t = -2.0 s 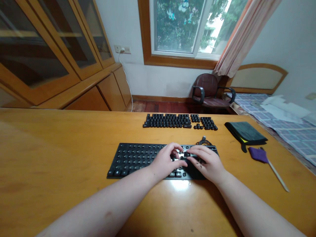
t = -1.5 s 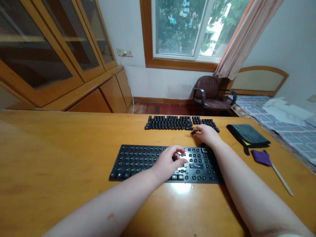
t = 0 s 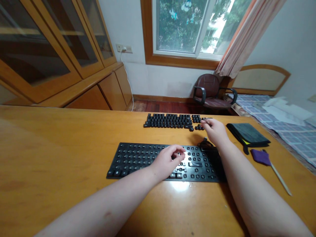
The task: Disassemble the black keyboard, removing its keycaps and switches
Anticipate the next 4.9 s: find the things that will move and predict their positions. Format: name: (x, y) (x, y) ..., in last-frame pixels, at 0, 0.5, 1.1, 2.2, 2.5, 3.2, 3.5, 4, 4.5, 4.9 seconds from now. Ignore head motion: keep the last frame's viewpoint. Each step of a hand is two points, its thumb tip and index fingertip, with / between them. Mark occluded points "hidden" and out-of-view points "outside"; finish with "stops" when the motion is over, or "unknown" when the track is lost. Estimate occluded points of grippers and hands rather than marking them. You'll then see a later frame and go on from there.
black keyboard: (166, 162) (168, 162) (173, 160) stops
keycap puller: (207, 120) (211, 160) (194, 164) (198, 165) (202, 163) (192, 158) (195, 162) (208, 126) (192, 129) (191, 127)
small black keycap: (179, 175) hidden hidden hidden (187, 170) (184, 160) (185, 164) (197, 126) (187, 131) (187, 129)
left hand: (183, 157)/(185, 153) (183, 169)/(186, 162) (187, 183)/(189, 163) (190, 182)/(189, 174) (191, 178)/(193, 170) (188, 169)/(185, 158) (190, 175)/(185, 163) (187, 163)/(185, 151) stops
right hand: (202, 122)/(201, 126) (203, 159)/(195, 159) (190, 163)/(187, 168) (191, 164)/(190, 171) (198, 159)/(194, 166) (191, 166)/(184, 158) (189, 168)/(185, 162) (200, 130)/(198, 127) (187, 131)/(188, 130) (188, 130)/(188, 129)

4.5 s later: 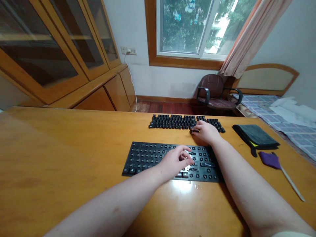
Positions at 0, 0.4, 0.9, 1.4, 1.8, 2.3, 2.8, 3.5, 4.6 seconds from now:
keycap puller: (197, 130) (196, 128) (204, 127) (199, 162) (197, 163) (199, 166) (201, 165) (209, 159) (204, 134)
small black keycap: (185, 174) (185, 174) (185, 174) (185, 174) hidden hidden hidden (194, 167) (193, 131)
left hand: (193, 162)/(192, 153) (193, 162)/(192, 153) (192, 162)/(191, 153) (190, 188)/(190, 163) (191, 187)/(194, 164) (193, 181)/(196, 174) (194, 182)/(198, 176) (196, 175)/(197, 166) (191, 162)/(187, 151)
right hand: (192, 132)/(192, 131) (193, 131)/(193, 129) (201, 126)/(199, 127) (196, 162)/(196, 164) (195, 163)/(193, 167) (193, 170)/(191, 174) (195, 168)/(192, 172) (205, 158)/(201, 161) (197, 136)/(193, 132)

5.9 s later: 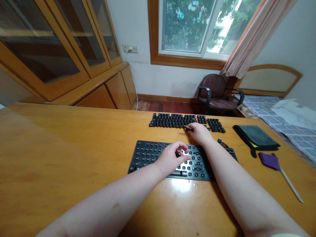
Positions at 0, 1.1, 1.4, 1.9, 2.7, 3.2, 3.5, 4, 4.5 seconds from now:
black keyboard: (186, 160) (195, 161) stops
keycap puller: (189, 128) (190, 142) (213, 124) (207, 162) (203, 168) (206, 171) (208, 172) (217, 156) (203, 161)
small black keycap: (184, 173) (184, 173) (184, 173) hidden hidden hidden (195, 171) (195, 164) (194, 161)
left hand: (190, 158)/(187, 151) (195, 180)/(197, 167) (193, 179)/(196, 169) (197, 179)/(198, 165) (196, 180)/(199, 172) (197, 179)/(200, 170) (198, 175)/(202, 172) (196, 169)/(198, 162) (197, 168)/(191, 159)
right hand: (189, 131)/(187, 128) (192, 152)/(187, 145) (209, 124)/(205, 126) (201, 159)/(203, 162) (195, 169)/(194, 172) (199, 170)/(196, 172) (203, 170)/(201, 174) (213, 156)/(206, 156) (197, 165)/(192, 159)

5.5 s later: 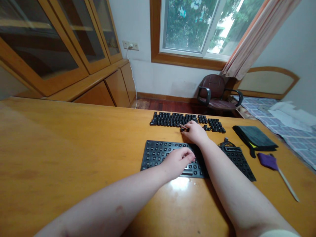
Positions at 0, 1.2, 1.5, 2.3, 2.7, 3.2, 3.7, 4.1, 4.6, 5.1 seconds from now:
keycap puller: (185, 127) (187, 126) (198, 116) (202, 157) (198, 158) (202, 163) (204, 164) (211, 158) stops
black space bar keycap: (184, 173) (184, 173) (184, 173) (184, 173) (184, 173) (186, 172) (188, 171) (189, 166) (178, 141) (178, 134)
left hand: (194, 156)/(195, 161) (193, 156)/(194, 161) (193, 157)/(194, 159) (192, 182)/(190, 165) (192, 183)/(190, 165) (195, 182)/(194, 172) (195, 180)/(194, 172) (195, 173)/(195, 163) (181, 143)/(183, 137) (179, 138)/(182, 132)
right hand: (183, 132)/(183, 129) (185, 130)/(185, 129) (197, 117)/(193, 118) (199, 156)/(197, 160) (194, 159)/(194, 165) (197, 166)/(193, 169) (200, 163)/(197, 167) (215, 153)/(209, 156) stops

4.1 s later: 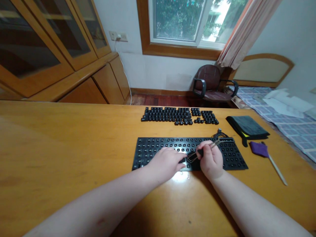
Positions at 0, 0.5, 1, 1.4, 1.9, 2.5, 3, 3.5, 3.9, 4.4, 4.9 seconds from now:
black space bar keycap: (181, 160) (169, 135) (169, 129) (165, 125) (165, 122) (166, 123) (166, 123) (163, 124) stops
left hand: (186, 167)/(187, 157) (171, 138)/(174, 132) (168, 133)/(171, 127) (167, 126)/(167, 123) (168, 125)/(167, 122) (168, 126)/(168, 122) (168, 125)/(168, 122) (169, 135)/(169, 132) (161, 172)/(167, 165) (154, 174)/(159, 172) (156, 173)/(159, 173)
right hand: (205, 145)/(200, 149) (207, 144)/(202, 149) (206, 143)/(201, 148) (204, 144)/(199, 148) (203, 144)/(198, 149) (202, 144)/(197, 149) (202, 144)/(197, 149) (203, 144)/(197, 149) (202, 144)/(197, 148) (202, 144)/(197, 148) (199, 146)/(194, 151)

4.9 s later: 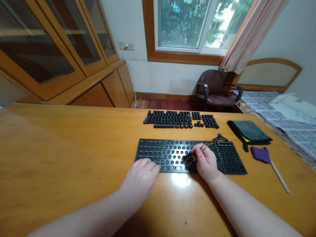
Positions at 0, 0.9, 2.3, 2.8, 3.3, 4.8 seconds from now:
black keyboard: (188, 156) (193, 157) (198, 158) stops
keycap puller: (196, 154) (189, 156) (168, 175) (175, 160) (170, 160) (168, 173)
left hand: (156, 173)/(158, 173) (150, 172)/(154, 164) (162, 174)/(167, 171) (162, 178)/(165, 168) (163, 177)/(165, 167) (164, 176)/(170, 172)
right hand: (196, 149)/(192, 153) (187, 157)/(182, 157) (166, 178)/(161, 174) (171, 164)/(168, 162) (167, 166)/(167, 165) (169, 176)/(164, 171)

